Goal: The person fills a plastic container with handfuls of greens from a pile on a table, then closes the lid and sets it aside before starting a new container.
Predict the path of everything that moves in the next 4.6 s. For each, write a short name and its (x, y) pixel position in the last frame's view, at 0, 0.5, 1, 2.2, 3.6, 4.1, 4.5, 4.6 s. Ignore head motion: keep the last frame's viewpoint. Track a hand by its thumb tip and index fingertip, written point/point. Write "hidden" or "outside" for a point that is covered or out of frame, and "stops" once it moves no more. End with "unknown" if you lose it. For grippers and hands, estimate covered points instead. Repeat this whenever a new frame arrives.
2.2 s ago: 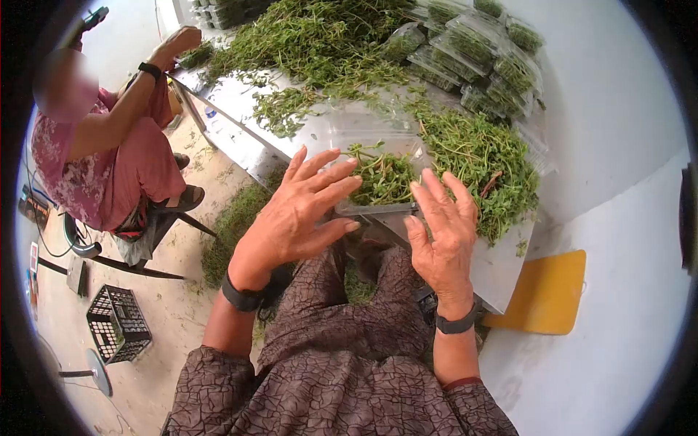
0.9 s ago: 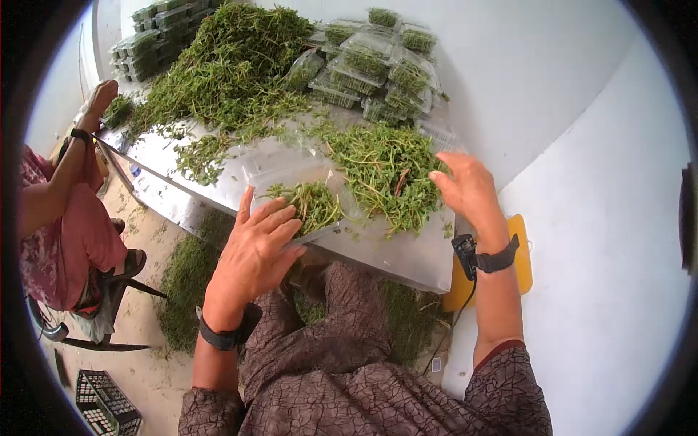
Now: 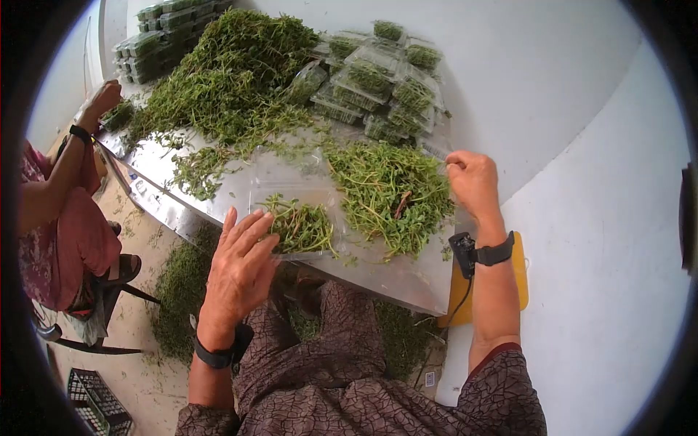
leafy green sprig: (443, 167) (400, 113) (294, 228) hidden hidden hidden hidden hidden
left hand: (267, 261)/(275, 240) (268, 263)/(277, 235) (266, 268)/(260, 233) (267, 265)/(270, 231) (283, 265)/(286, 236) (245, 267)/(252, 243) (249, 267)/(258, 246) (250, 265)/(259, 245)
right hand: (452, 166)/(447, 161) (433, 138)/(428, 131) (350, 209)/(344, 194) (306, 242)/(301, 235) (308, 227)/(314, 214) (422, 220)/(420, 211) (432, 207)/(431, 200) (435, 206)/(435, 201)

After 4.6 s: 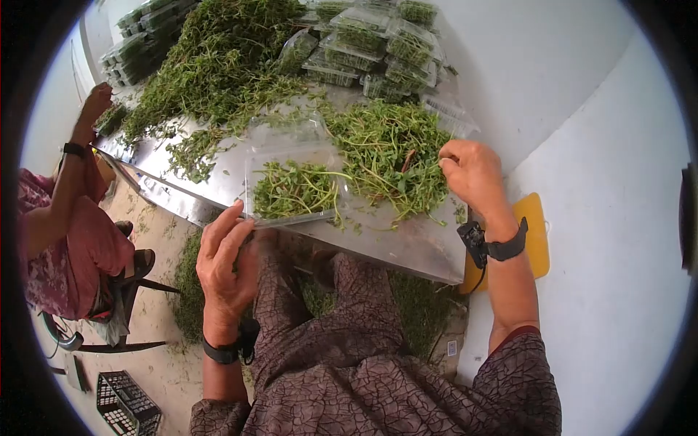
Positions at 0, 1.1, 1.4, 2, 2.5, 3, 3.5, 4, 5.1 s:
leafy green sprig: (438, 165) (360, 104) (270, 181) hidden hidden hidden hidden hidden hidden
left hand: (245, 243)/(250, 220) (254, 240)/(251, 221) (246, 240)/(241, 220) (281, 215)/(281, 186) (298, 214)/(297, 193) (275, 213)/(276, 188) (289, 210)/(288, 189) (293, 212)/(292, 189) (286, 212)/(280, 208)
right hand: (443, 164)/(443, 158) (386, 122)/(382, 124) (333, 147)/(328, 129) (341, 182)/(348, 178) (336, 175)/(345, 180) (330, 172)/(337, 169) (334, 198)/(342, 190) (329, 180)/(321, 166) (319, 179)/(316, 166)

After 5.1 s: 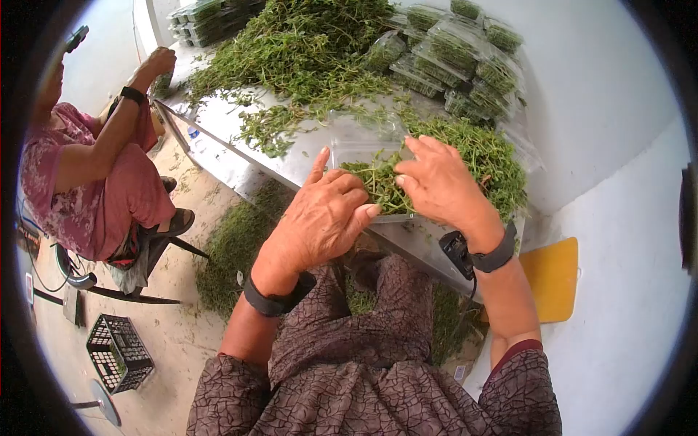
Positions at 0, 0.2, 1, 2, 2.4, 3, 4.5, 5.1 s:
long thin green sprig: hidden hidden hidden hidden hidden (492, 210) (434, 144) (385, 181)
left hand: (371, 208)/(360, 203) (354, 204)/(355, 186) (367, 214)/(367, 202) (390, 223)/(392, 194) (379, 227)/(385, 202) (359, 227)/(369, 205) (339, 229)/(354, 202) (344, 229)/(353, 197)
right hand: (403, 183)/(401, 170) (437, 191)/(428, 167) (424, 209)/(422, 199) (480, 194)/(476, 173) (495, 207)/(496, 204) (499, 213)/(502, 210) (472, 160)/(466, 146) (438, 201)/(432, 178)

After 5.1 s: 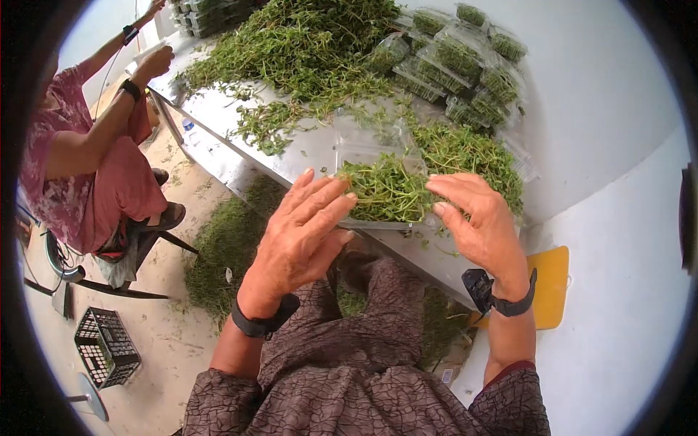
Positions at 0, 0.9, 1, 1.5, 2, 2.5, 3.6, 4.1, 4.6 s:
clear plastic clamshell container: (380, 179) (380, 179) (380, 179) (380, 179) (380, 179) (380, 179) (395, 184) (400, 181) (391, 186)
left hand: (343, 232)/(354, 200) (371, 234)/(376, 211) (368, 230)/(372, 213) (373, 218)/(372, 206) (359, 230)/(359, 202) (369, 232)/(372, 208) (377, 235)/(392, 218) (368, 228)/(390, 207) (369, 233)/(369, 205)
right hand: (439, 208)/(435, 185) (424, 233)/(432, 210) (410, 244)/(419, 215) (407, 244)/(413, 219) (419, 251)/(430, 218) (423, 242)/(432, 211) (417, 245)/(425, 217) (414, 237)/(421, 216) (418, 250)/(423, 227)

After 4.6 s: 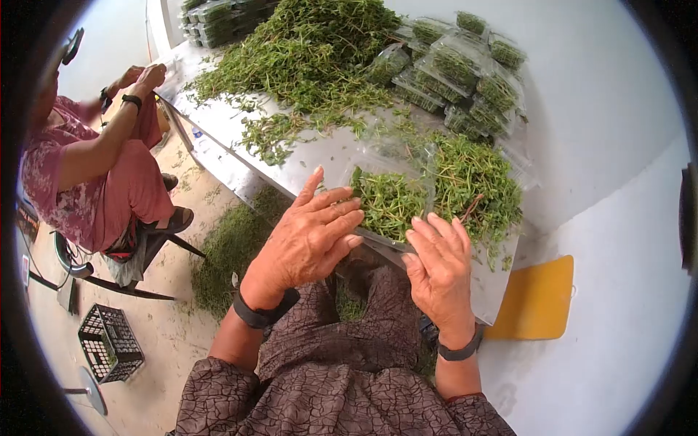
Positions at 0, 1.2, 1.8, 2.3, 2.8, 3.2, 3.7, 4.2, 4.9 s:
sprig with pink stem: hidden hidden (459, 185) (488, 156) (409, 160) (368, 188) stops
sprig with thick red stem: (471, 208) (471, 208) (471, 208) (471, 208) (471, 208) (471, 208) (471, 208) (476, 208) (464, 155)
left hand: (360, 240)/(361, 213) (384, 243)/(388, 216) (385, 243)/(388, 214) (386, 244)/(388, 216) (337, 229)/(340, 209) (330, 226)/(334, 200) (374, 238)/(382, 214) (371, 216)/(378, 197) (325, 226)/(336, 201)
right hand: (409, 257)/(414, 235) (458, 203)/(462, 188) (463, 195)/(468, 196) (504, 178)/(500, 175) (423, 179)/(419, 175) (440, 180)/(440, 165) (483, 208)/(477, 188) (486, 199)/(485, 197) (504, 161)/(501, 163)

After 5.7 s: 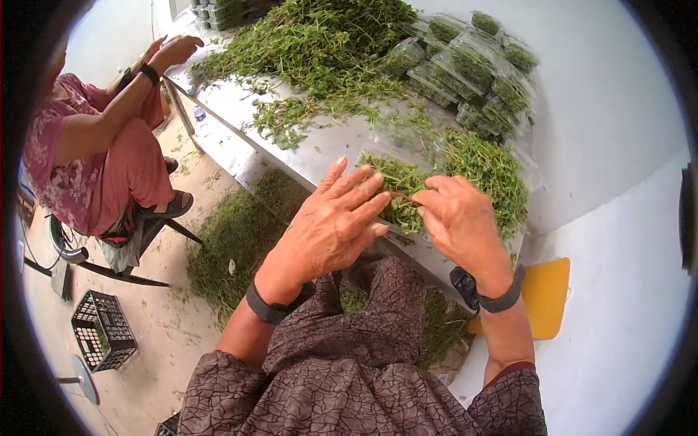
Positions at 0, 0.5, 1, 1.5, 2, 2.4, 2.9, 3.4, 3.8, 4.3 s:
pale-stemmed green sprig: hidden hidden hidden hidden hidden hidden hidden (475, 181) (489, 163) (425, 175)
left hand: (372, 225)/(388, 192) (399, 232)/(404, 197) (396, 232)/(393, 204) (390, 234)/(390, 211) (378, 227)/(387, 192) (404, 242)/(408, 210) (366, 231)/(376, 203) (364, 231)/(379, 205) (369, 233)/(381, 205) (350, 232)/(364, 198)
right hand: (426, 209)/(426, 200) (408, 233)/(416, 212) (424, 206)/(430, 195) (410, 196)/(420, 196) (482, 192)/(486, 170) (504, 198)/(508, 186) (492, 199)/(493, 177) (478, 186)/(487, 189) (513, 176)/(513, 175) (440, 183)/(440, 177)

